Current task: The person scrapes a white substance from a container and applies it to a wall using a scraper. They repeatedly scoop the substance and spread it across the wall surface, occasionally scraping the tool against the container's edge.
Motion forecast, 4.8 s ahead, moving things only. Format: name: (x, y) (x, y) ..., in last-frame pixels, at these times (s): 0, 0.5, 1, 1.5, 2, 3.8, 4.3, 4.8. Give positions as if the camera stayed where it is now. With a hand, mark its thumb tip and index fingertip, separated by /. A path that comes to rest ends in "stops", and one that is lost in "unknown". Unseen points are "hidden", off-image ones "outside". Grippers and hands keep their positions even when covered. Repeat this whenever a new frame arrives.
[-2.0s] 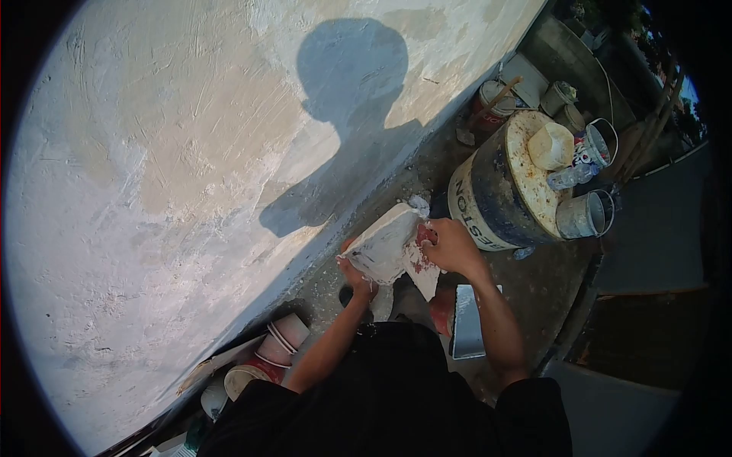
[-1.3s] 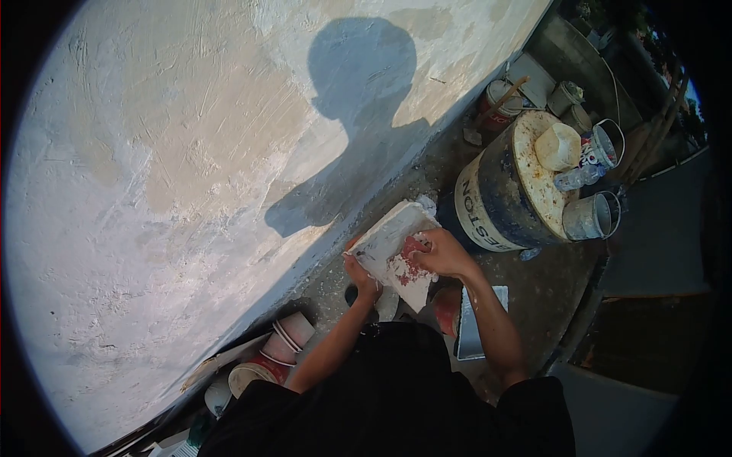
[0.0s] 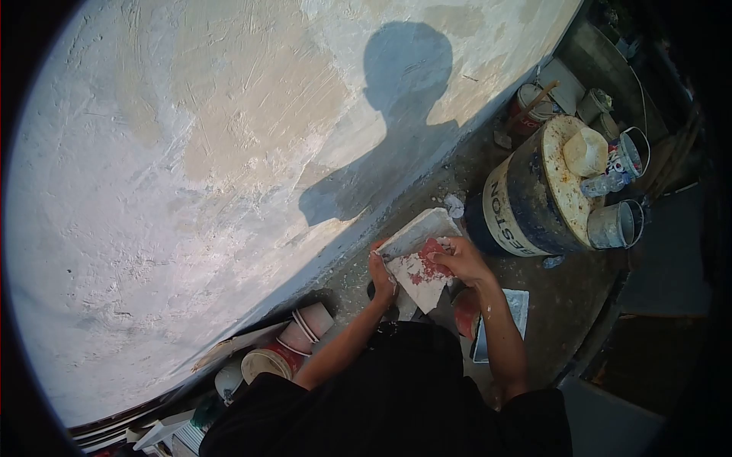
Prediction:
white rectangular putty container: (416, 240) (386, 268) (395, 299) (369, 310) (302, 330) (294, 338) hidden hidden
red putty scraper: (424, 271) (424, 278) (436, 305) (427, 298) (356, 254) (322, 259) stops
left hand: (370, 252)/(389, 242) (345, 268)/(375, 257) (356, 302)/(386, 287) (327, 315)/(354, 299) (269, 332)/(289, 321) (264, 335)/(280, 326) unknown
right hand: (431, 257)/(428, 250) (434, 267)/(431, 259) (447, 298)/(444, 287) (435, 292)/(434, 282) (361, 260)/(363, 257) (322, 260)/(320, 260) (334, 263)/(334, 259) (328, 260)/(327, 257)

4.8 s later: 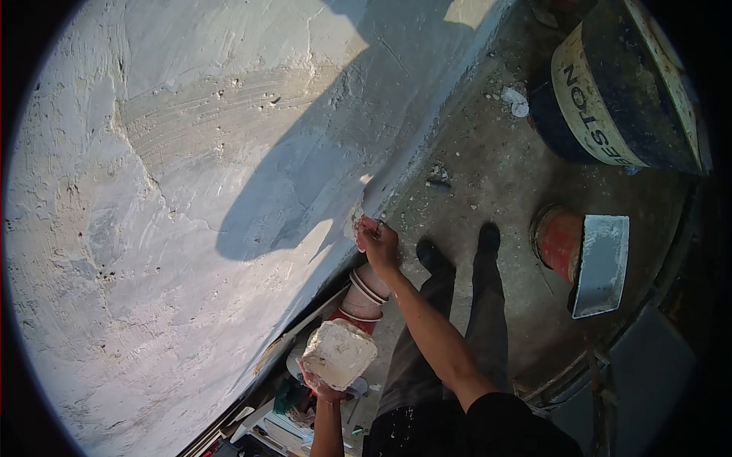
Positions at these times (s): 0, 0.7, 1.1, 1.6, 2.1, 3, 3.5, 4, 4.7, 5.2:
red putty scraper: (358, 227) (380, 221) (345, 229) (373, 221) (358, 224) (372, 216) (352, 230) (368, 217) (358, 225) (342, 232)
right hand: (363, 228)/(361, 223) (378, 227)/(377, 221) (341, 232)/(344, 230) (380, 227)/(379, 221) (362, 227)/(359, 223) (371, 227)/(371, 224) (356, 236)/(354, 231) (376, 224)/(375, 218) (365, 231)/(362, 225) (352, 246)/(348, 241)

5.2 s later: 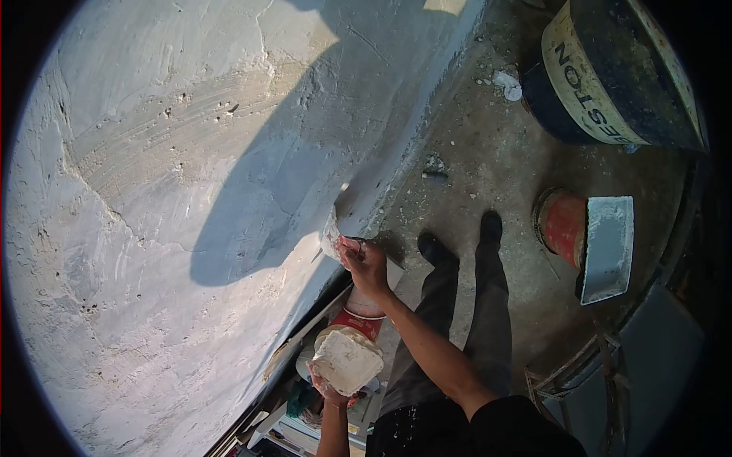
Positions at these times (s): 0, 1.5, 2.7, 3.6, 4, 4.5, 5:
white rectangular putty container: hidden (361, 354) (365, 359) (373, 367) (378, 365) (412, 362) (438, 377)
red putty scraper: (334, 235) (395, 199) (387, 193) (384, 195) (390, 212) (565, 261) (574, 452)
right hand: (346, 248)/(341, 243) (397, 206)/(397, 199) (390, 200)/(389, 197) (385, 201)/(384, 197) (404, 221)/(400, 215) (592, 270)/(583, 250) outside/(614, 430)

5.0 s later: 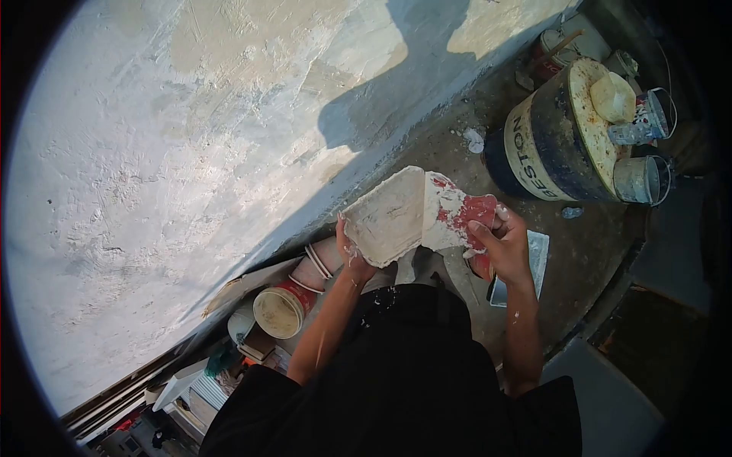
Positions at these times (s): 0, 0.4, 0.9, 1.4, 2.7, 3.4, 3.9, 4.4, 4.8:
white rectangular putty container: (388, 217) (396, 205) (408, 202) (413, 213) (424, 212) (427, 214) (426, 217) (421, 223) (419, 223)
red putty scraper: (454, 214) (440, 193) (441, 189) (406, 225) (462, 183) (486, 207) (484, 211) (470, 211) (466, 216)
left hand: (338, 215)/(375, 201) (342, 204)/(379, 188) (353, 207)/(382, 189) (362, 212)/(398, 196) (373, 218)/(398, 190) (381, 218)/(404, 191) (376, 219)/(405, 194) (374, 225)/(403, 197) (373, 225)/(400, 197)
right hand: (472, 223)/(471, 208) (462, 204)/(459, 188) (456, 194)/(450, 181) (429, 229)/(406, 224) (487, 203)/(474, 180) (499, 198)/(499, 182) (500, 206)/(499, 189) (482, 197)/(480, 183) (478, 201)/(475, 189)

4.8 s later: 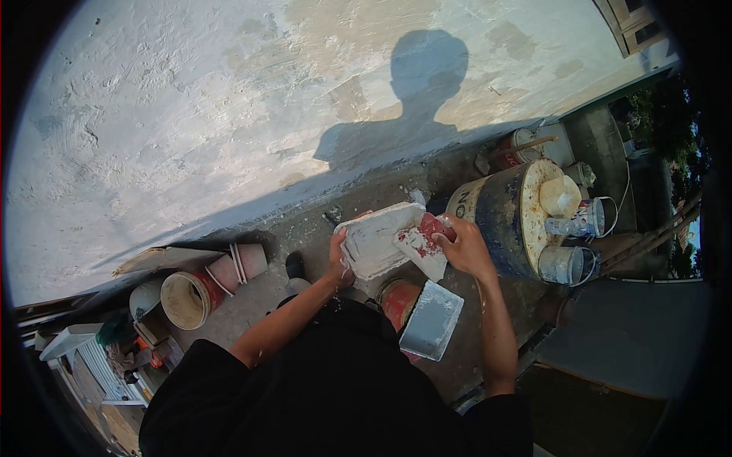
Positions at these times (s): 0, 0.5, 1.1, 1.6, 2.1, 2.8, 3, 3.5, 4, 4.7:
white rectangular putty container: (381, 240) (377, 239) (389, 244) (381, 234) (377, 227) (366, 220) (362, 218) (343, 220) (336, 226) (266, 282)
red putty scraper: (424, 243) (424, 244) (401, 239) (401, 233) (404, 244) (373, 248) (362, 243) (342, 237) (339, 244) (333, 214)
left hand: (343, 228)/(370, 215) (341, 227)/(369, 215) (351, 226)/(378, 215) (346, 226)/(367, 207) (345, 230)/(363, 207) (326, 224)/(348, 206) (324, 224)/(346, 208) (305, 225)/(332, 211) (294, 226)/(324, 214) (240, 299)/(242, 279)
right hand: (438, 234)/(438, 225) (436, 236)/(436, 226) (418, 238)/(409, 224) (418, 236)/(407, 221) (413, 236)/(414, 225) (379, 239)/(377, 229) (373, 234)/(371, 224) (355, 230)/(354, 220) (354, 238)/(353, 227) (340, 221)/(339, 217)

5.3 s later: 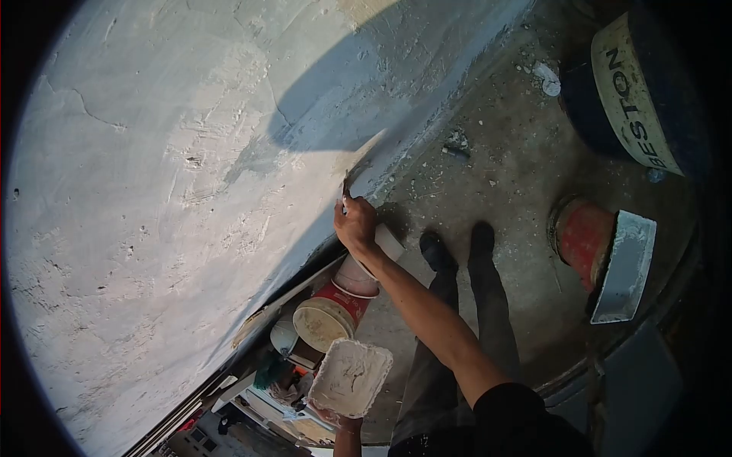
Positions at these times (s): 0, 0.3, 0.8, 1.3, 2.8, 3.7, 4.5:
red putty scraper: (345, 192) (353, 210) (372, 186) (350, 188) (388, 186) (350, 195) (361, 182)
right hand: (338, 204)/(341, 205) (358, 224)/(360, 223) (372, 195)/(374, 185) (342, 200)/(346, 202) (386, 200)/(388, 191) (350, 210)/(349, 202) (354, 191)/(357, 190)

